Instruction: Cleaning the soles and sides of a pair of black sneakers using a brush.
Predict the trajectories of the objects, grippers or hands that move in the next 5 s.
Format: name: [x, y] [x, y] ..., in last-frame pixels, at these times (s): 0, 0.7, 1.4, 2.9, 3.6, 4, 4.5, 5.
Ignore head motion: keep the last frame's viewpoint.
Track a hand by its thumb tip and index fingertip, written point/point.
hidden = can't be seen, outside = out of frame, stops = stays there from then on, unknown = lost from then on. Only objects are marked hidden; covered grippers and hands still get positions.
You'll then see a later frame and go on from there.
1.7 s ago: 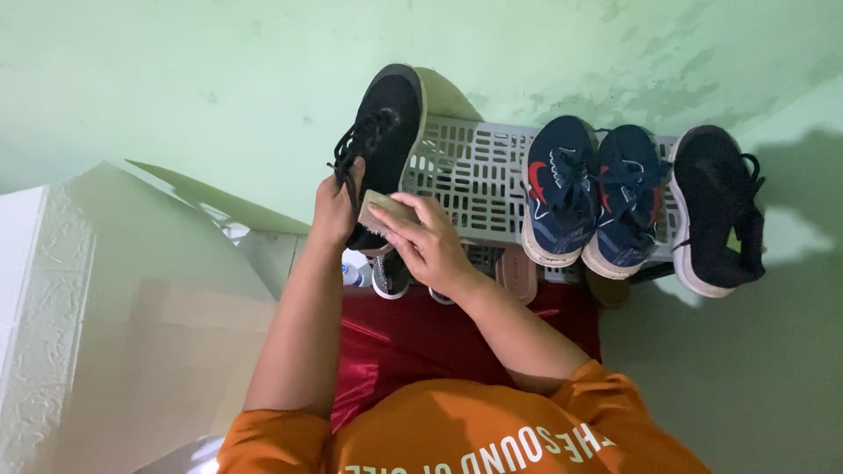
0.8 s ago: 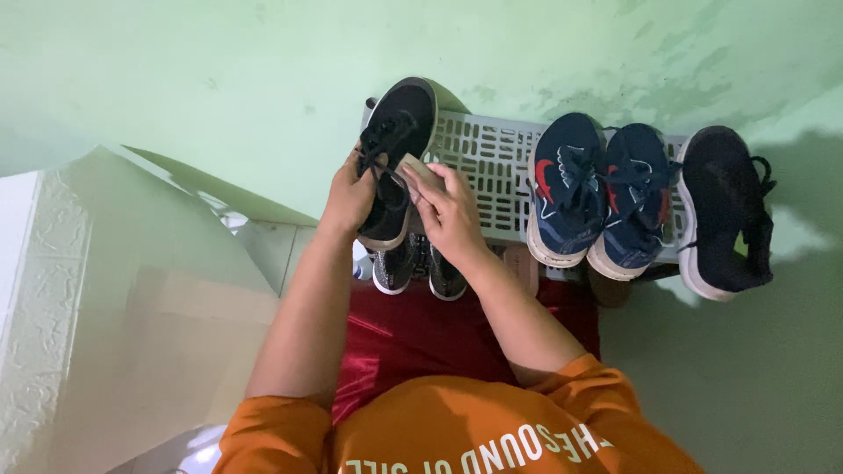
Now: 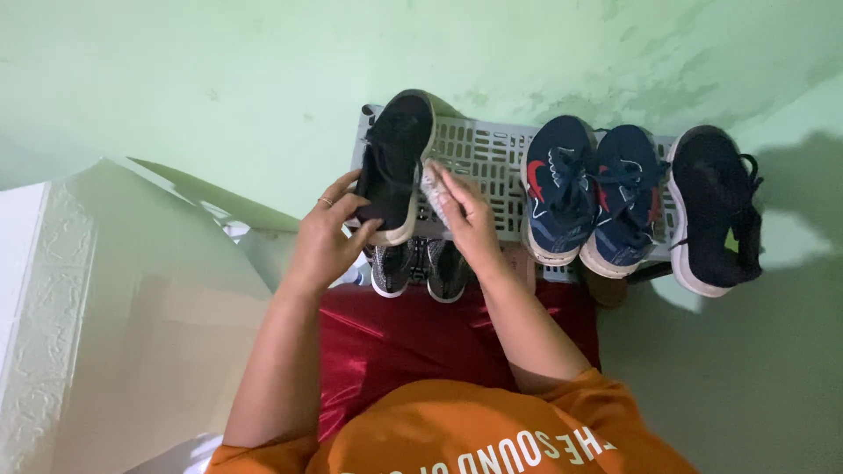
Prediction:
black sneaker with white sole: [396, 166] [409, 173] [405, 173] [399, 195] [401, 200] [400, 196] [394, 194] [391, 195]
small beige scrub brush: [436, 192] [410, 190] [386, 224] [436, 159] [419, 180] [481, 163] [408, 164] [429, 160]
left hand: [377, 224]/[370, 209] [378, 237]/[363, 233] [368, 239]/[348, 237] [358, 240]/[340, 244] [361, 238]/[344, 235] [366, 243]/[354, 239] [357, 241]/[343, 236] [378, 247]/[339, 208]
right hand: [442, 197]/[440, 169] [413, 207]/[393, 197] [398, 237]/[372, 232] [442, 178]/[428, 158] [425, 198]/[412, 188] [486, 170]/[496, 136] [412, 178]/[394, 162] [436, 177]/[416, 152]

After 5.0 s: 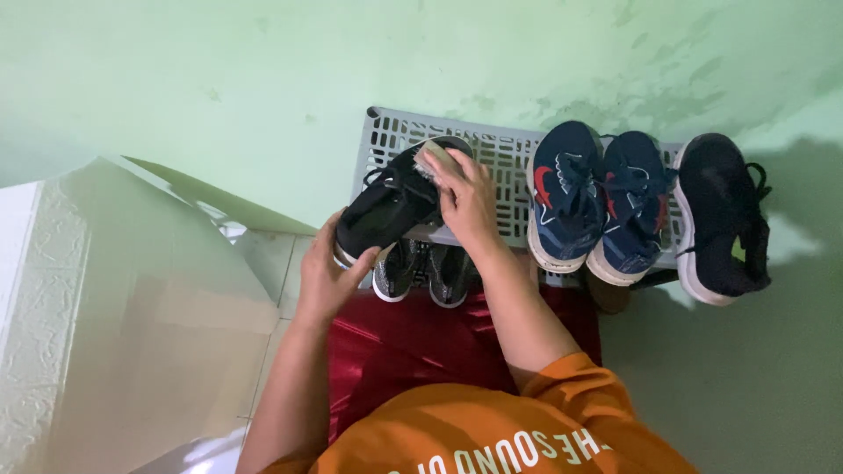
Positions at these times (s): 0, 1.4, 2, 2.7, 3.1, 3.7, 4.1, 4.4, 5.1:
black sneaker with white sole: [398, 198] [410, 212] [402, 207] [416, 190] [396, 198] [387, 197] [392, 195] [401, 190] [397, 205]
small beige scrub brush: [436, 162] [462, 152] [452, 143] [374, 225] [418, 170] [435, 162] [386, 188] [382, 199] [455, 164]
left hand: [383, 250]/[344, 210] [359, 262]/[355, 209] [356, 260]/[345, 204] [371, 239]/[356, 180] [359, 251]/[340, 196] [339, 242]/[354, 206] [360, 245]/[345, 205] [369, 245]/[343, 200] [369, 257]/[351, 214]
right hand: [443, 180]/[424, 154] [468, 177]/[451, 151] [454, 164]/[444, 141] [388, 239]/[359, 241] [415, 185]/[400, 168] [436, 183]/[421, 168] [383, 211]/[365, 191] [383, 220]/[362, 199] [459, 182]/[445, 154]

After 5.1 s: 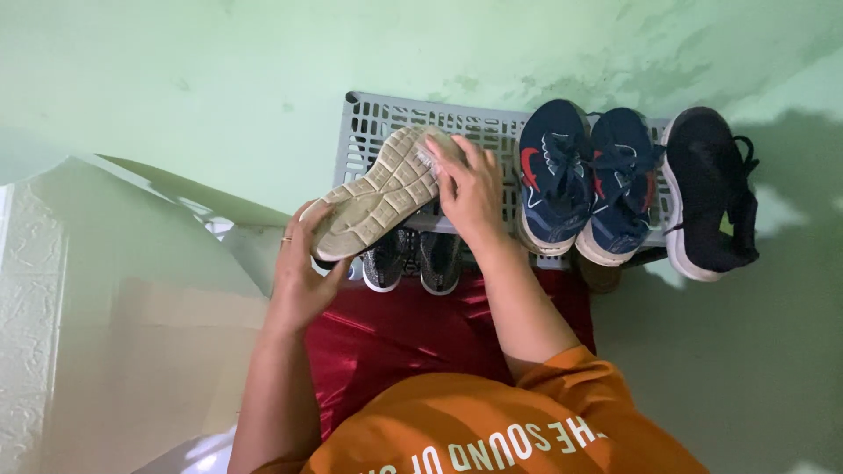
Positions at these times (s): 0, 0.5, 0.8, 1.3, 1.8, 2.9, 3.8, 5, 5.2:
black sneaker with white sole: [379, 198] [388, 190] [376, 205] [375, 207] [372, 206] [375, 206] [304, 161] [688, 121] [714, 139]
small beige scrub brush: [437, 151] [333, 230] [405, 142] [411, 149] [412, 135] [409, 152] [437, 131] [494, 142] [494, 142]
left hand: [354, 252]/[331, 209] [357, 252]/[307, 187] [360, 260]/[320, 199] [356, 263]/[350, 218] [342, 261]/[342, 218] [362, 262]/[351, 208] [254, 239]/[286, 221] [620, 190]/[621, 130] [687, 227]/[654, 138]
right hand: [443, 170]/[427, 142] [346, 244]/[312, 239] [412, 161]/[396, 149] [413, 159]/[399, 147] [420, 148]/[411, 143] [416, 171]/[396, 155] [437, 147]/[425, 140] [706, 198]/[735, 145] [725, 209]/[757, 160]

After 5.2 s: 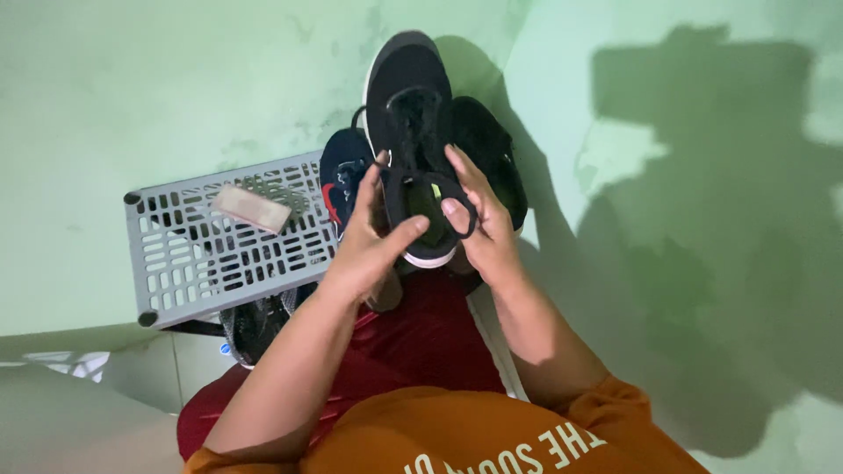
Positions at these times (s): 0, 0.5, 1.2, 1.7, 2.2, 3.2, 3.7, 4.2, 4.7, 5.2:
black sneaker with white sole: [414, 147] [444, 153] [474, 129] [469, 132] [421, 157] [423, 168] [425, 169] [423, 169] [432, 188] [427, 187]
black sneaker with white sole: [490, 155] [490, 155] [490, 155] [490, 155] [490, 155] [490, 155] [486, 171] [486, 173] [489, 162] [482, 168]
navy sneaker with red swoosh: [346, 182] [346, 182] [351, 197] [346, 202] [307, 212] [306, 213] stops
navy sneaker with red swoosh: [402, 187] [402, 187] [414, 192] [408, 196] [371, 200] [371, 200] [359, 191] stops
left hand: [427, 227]/[383, 157] [452, 197]/[421, 143] [385, 238]/[414, 223] [387, 252]/[390, 231] [358, 256]/[357, 240] [394, 243]/[372, 203] [428, 188]/[449, 154] [417, 168]/[422, 174] [432, 172]/[435, 182] [423, 175]/[421, 169]
right hand: [444, 203]/[448, 156] [458, 191]/[470, 139] [511, 169]/[531, 115] [510, 170]/[523, 120] [451, 185]/[450, 138] [444, 190]/[424, 149] [492, 181]/[505, 144] [506, 195]/[504, 158] [528, 183]/[518, 154] [521, 184]/[510, 158]

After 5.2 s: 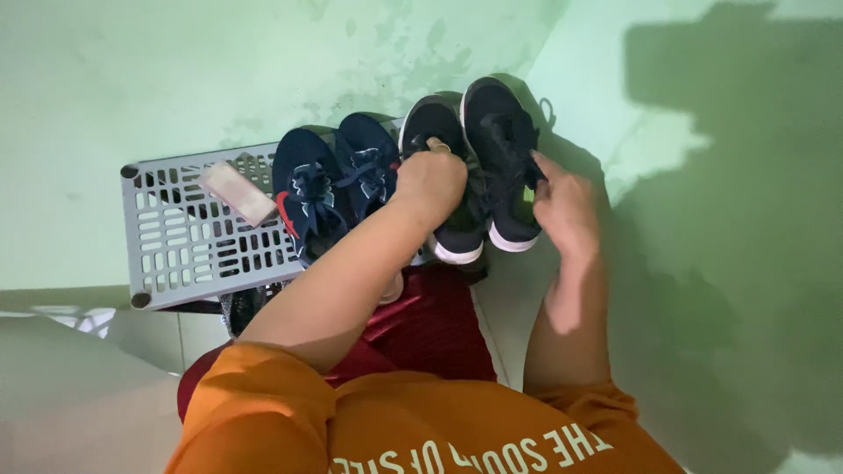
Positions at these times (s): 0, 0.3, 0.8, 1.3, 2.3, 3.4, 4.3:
black sneaker with white sole: [443, 179] [441, 171] [430, 173] [427, 178] [412, 189] stops
black sneaker with white sole: [502, 163] [498, 166] [492, 166] [486, 116] [71, 193] [124, 256] [117, 250]
small beige scrub brush: [238, 192] [238, 192] [238, 192] [238, 192] hidden [230, 176] [235, 170]
left hand: [439, 168]/[438, 161] [437, 158]/[432, 141] [437, 164]/[437, 158] [413, 161]/[423, 114] [233, 316]/[107, 262] [119, 314]/[88, 294] [124, 303]/[92, 285]
right hand: [543, 187]/[534, 157] [537, 189]/[527, 157] [531, 189]/[519, 158] [539, 171]/[542, 130] [229, 239]/[206, 199] [243, 217]/[231, 179] [235, 183]/[237, 135]

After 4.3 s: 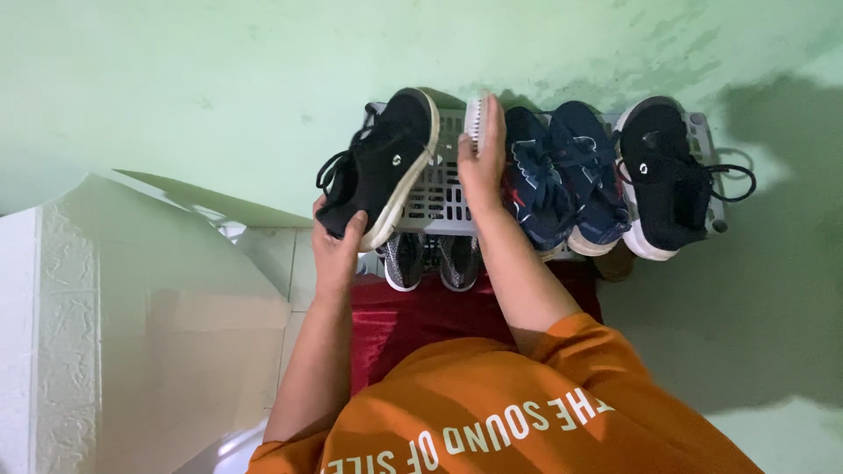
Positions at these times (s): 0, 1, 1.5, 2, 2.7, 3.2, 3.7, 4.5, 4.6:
black sneaker with white sole: [383, 169] [396, 182] [390, 187] [399, 186] [389, 193] [384, 177] [383, 189] [403, 181] [401, 182]
small beige scrub brush: [476, 125] [386, 179] [401, 155] [368, 194] [399, 154] [355, 224] [415, 163] [352, 209] [364, 187]
left hand: [360, 214]/[334, 194] [350, 205]/[331, 179] [347, 213]/[334, 188] [353, 221]/[335, 190] [344, 216]/[335, 193] [331, 207]/[331, 198] [329, 209]/[326, 193] [376, 229]/[333, 188] [376, 231]/[331, 189]
right hand: [461, 137]/[494, 95] [400, 205]/[370, 175] [409, 174]/[384, 159] [391, 207]/[347, 200] [411, 169]/[376, 153] [377, 233]/[334, 232] [431, 185]/[398, 162] [368, 224]/[328, 216] [379, 200]/[347, 187]

